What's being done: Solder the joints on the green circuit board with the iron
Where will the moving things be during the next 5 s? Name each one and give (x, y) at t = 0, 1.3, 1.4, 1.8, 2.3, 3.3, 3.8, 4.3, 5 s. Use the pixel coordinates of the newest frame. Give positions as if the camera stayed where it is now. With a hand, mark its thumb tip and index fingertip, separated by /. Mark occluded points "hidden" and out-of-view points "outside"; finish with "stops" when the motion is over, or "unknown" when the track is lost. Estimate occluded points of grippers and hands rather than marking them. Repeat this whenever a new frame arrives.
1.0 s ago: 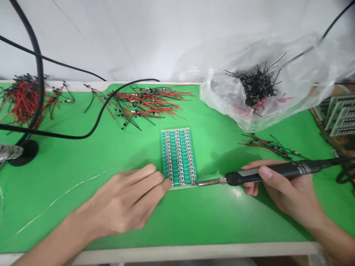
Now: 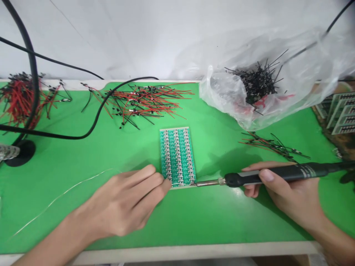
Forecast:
black soldering iron: (266, 175) (267, 176) (267, 176) (267, 176) (267, 177) (265, 180) (266, 178) (274, 175) (272, 152)
thin silver solder wire: (83, 181) (81, 180) (80, 180) (81, 180) (84, 181) (86, 181) (84, 180) (78, 183) (51, 182)
left hand: (151, 191)/(166, 187) (150, 190)/(162, 183) (151, 190)/(162, 184) (151, 190)/(163, 184) (154, 193)/(165, 187) (155, 193)/(166, 186) (155, 189)/(164, 184) (152, 176)/(161, 171) (147, 161)/(156, 158)
right hand: (255, 171)/(244, 173) (257, 172)/(243, 172) (257, 173)/(244, 172) (257, 173)/(244, 173) (257, 174)/(244, 173) (257, 178)/(244, 175) (257, 175)/(244, 173) (269, 171)/(254, 170) (272, 143)/(258, 151)

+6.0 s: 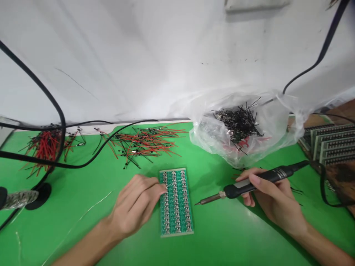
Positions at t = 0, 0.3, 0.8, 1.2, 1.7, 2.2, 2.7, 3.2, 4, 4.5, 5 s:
thin silver solder wire: (91, 208) (92, 214) (94, 222) (95, 219) (98, 213) (98, 214) (98, 216) stops
left hand: (159, 191)/(165, 189) (160, 195)/(168, 192) (158, 201)/(169, 197) (159, 204)/(168, 202) (161, 207)/(167, 205) (162, 208)/(168, 204) (164, 209)/(168, 204) (165, 209)/(170, 206) (164, 211)/(169, 205) (165, 215)/(168, 211) (167, 214)/(168, 212)
right hand: (249, 177)/(240, 181) (246, 178)/(236, 178) (244, 183)/(237, 181) (240, 179)/(235, 180) (240, 179)/(232, 178) (238, 179)/(231, 178) (237, 178)/(231, 179) (238, 177)/(231, 179) (237, 177)/(231, 180) (242, 177)/(234, 182) (239, 178)/(232, 179)

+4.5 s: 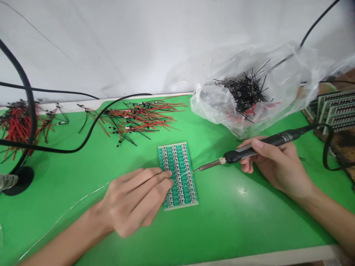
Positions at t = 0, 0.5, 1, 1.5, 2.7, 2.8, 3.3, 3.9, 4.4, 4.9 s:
thin silver solder wire: (88, 195) (88, 194) (89, 194) (90, 193) (89, 196) (89, 196) (89, 198) (88, 200) stops
left hand: (165, 189)/(169, 184) (167, 188)/(168, 185) (166, 187)/(169, 185) (167, 186)/(169, 183) (163, 194)/(172, 184) (164, 194)/(171, 184) (164, 194)/(173, 184) (168, 192)/(176, 183) (167, 189)/(172, 183) (166, 188)/(170, 183)
right hand: (249, 143)/(239, 150) (245, 145)/(236, 148) (243, 146)/(235, 149) (245, 143)/(239, 155) (244, 149)/(236, 150) (244, 149)/(236, 150) (244, 149)/(236, 150) (242, 150)/(236, 151) (244, 149)/(237, 152) (243, 146)/(239, 157)

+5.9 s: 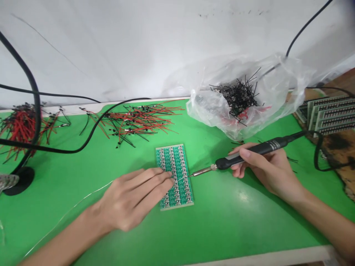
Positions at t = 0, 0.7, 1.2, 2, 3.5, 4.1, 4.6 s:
thin silver solder wire: (90, 194) (93, 193) (93, 194) (87, 197) (78, 194) (77, 194) (82, 203)
green circuit board: (174, 177) (174, 177) (174, 177) (174, 177) (173, 168) stops
left hand: (160, 193)/(172, 183) (161, 194)/(173, 184) (162, 197)/(175, 184) (163, 189)/(170, 182) (158, 177)/(162, 167) (152, 174)/(158, 174) (155, 184)/(164, 179)

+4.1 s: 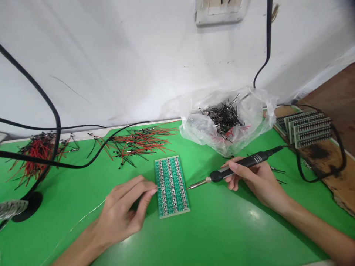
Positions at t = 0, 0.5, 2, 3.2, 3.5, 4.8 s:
thin silver solder wire: (88, 215) (91, 224) (92, 223) (95, 218) stops
left hand: (153, 192)/(158, 192) (156, 202)/(163, 197) (157, 205)/(165, 197) (159, 205)/(167, 195) (156, 201)/(165, 193) (160, 205)/(169, 195)

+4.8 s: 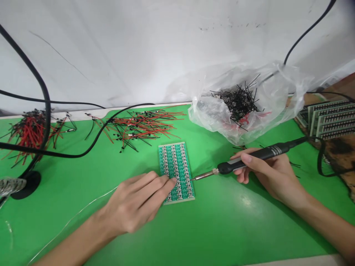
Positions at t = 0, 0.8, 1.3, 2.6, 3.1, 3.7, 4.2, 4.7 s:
thin silver solder wire: (95, 199) (94, 200) (93, 200) (89, 211) (89, 209) (91, 207) (92, 204) (91, 202)
left hand: (163, 191)/(173, 182) (163, 191)/(173, 181) (162, 187)/(171, 180) (162, 187)/(170, 182) (160, 187)/(171, 182) (159, 186)/(173, 180) (162, 187)/(175, 179) (157, 186)/(169, 176)

